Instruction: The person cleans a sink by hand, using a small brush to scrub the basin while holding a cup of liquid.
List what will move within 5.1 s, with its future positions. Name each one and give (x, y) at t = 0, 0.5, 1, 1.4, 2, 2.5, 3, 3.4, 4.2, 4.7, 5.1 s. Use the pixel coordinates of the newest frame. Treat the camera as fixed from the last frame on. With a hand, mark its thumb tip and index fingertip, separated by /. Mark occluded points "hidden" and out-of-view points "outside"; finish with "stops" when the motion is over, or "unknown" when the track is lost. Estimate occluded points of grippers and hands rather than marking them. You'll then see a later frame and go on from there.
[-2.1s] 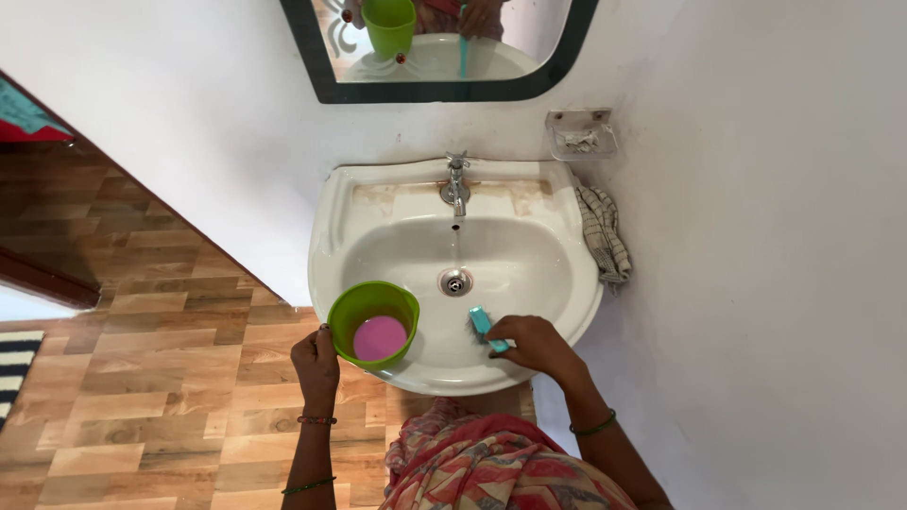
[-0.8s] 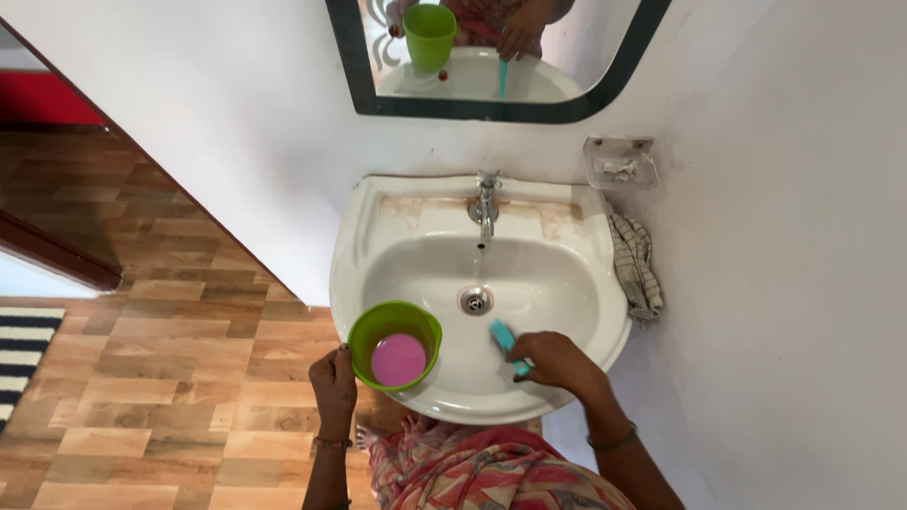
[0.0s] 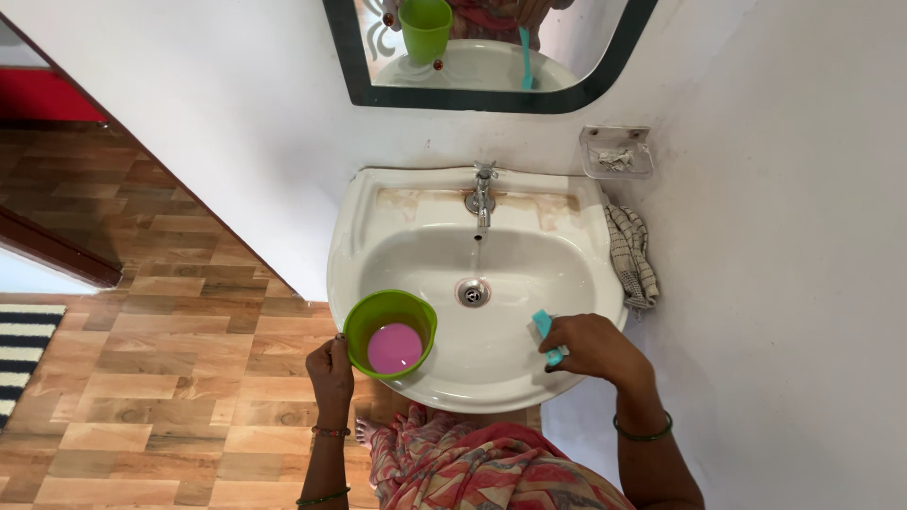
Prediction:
turquoise scrub brush: (547, 337) (552, 323) (555, 285) (530, 262) (486, 280) (447, 304) (499, 331) (503, 333) (512, 332) (520, 337) (510, 343)
right hand: (554, 370)/(547, 351) (557, 342)/(550, 335) (565, 297)/(556, 288) (544, 283)/(540, 271) (505, 295)/(496, 287) (469, 314)/(457, 305) (511, 356)/(502, 341) (512, 363)/(506, 343) (515, 365)/(511, 343) (522, 363)/(520, 344) (518, 368)/(512, 349)

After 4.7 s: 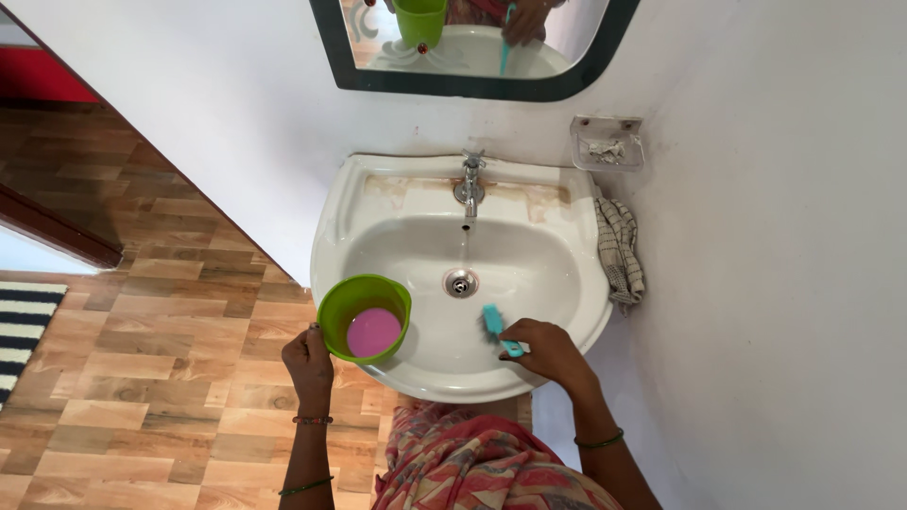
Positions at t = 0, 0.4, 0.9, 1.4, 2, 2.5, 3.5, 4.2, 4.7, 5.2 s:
turquoise scrub brush: (500, 331) (490, 337) (490, 332) (508, 328) (490, 349) (496, 336) (523, 330) (509, 325) (504, 339) (490, 349)
right hand: (502, 358)/(501, 338) (497, 363)/(492, 343) (498, 362)/(496, 344) (508, 361)/(504, 344) (505, 378)/(496, 357) (506, 371)/(501, 349) (526, 365)/(521, 343) (510, 365)/(507, 339) (509, 375)/(504, 349) (513, 377)/(492, 358)

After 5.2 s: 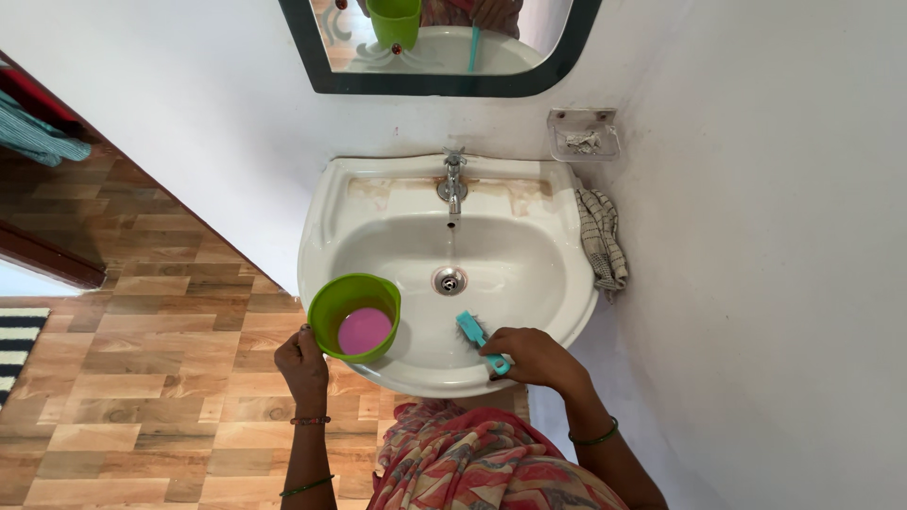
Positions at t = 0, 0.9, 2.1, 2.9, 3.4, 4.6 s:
turquoise scrub brush: (482, 344) (474, 336) (452, 336) (432, 321) (443, 309) (469, 334)
right hand: (506, 371)/(485, 354) (484, 373)/(475, 351) (463, 372)/(453, 350) (445, 340)/(438, 327) (451, 334)/(442, 319) (474, 374)/(468, 349)

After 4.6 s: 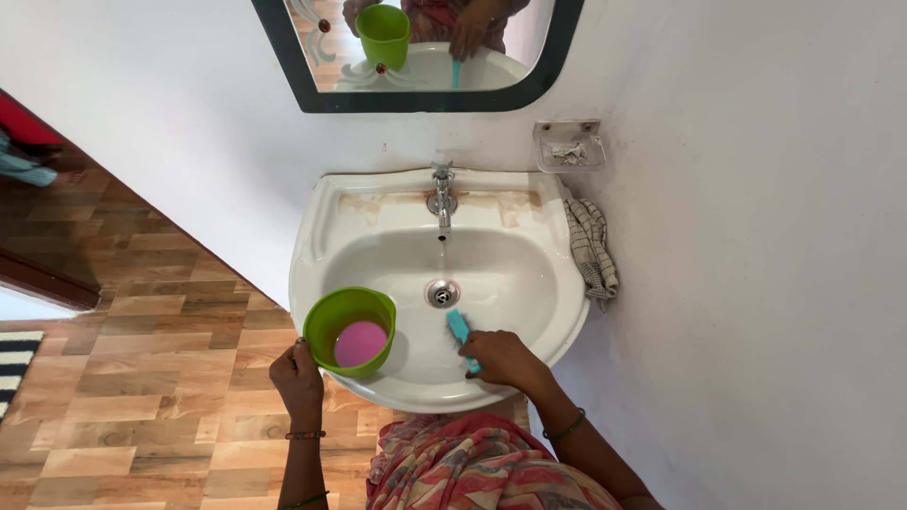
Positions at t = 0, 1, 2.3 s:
turquoise scrub brush: (463, 341) (450, 353) (434, 359)
right hand: (470, 381)/(463, 356) (450, 380)/(447, 364) (428, 398)/(433, 371)

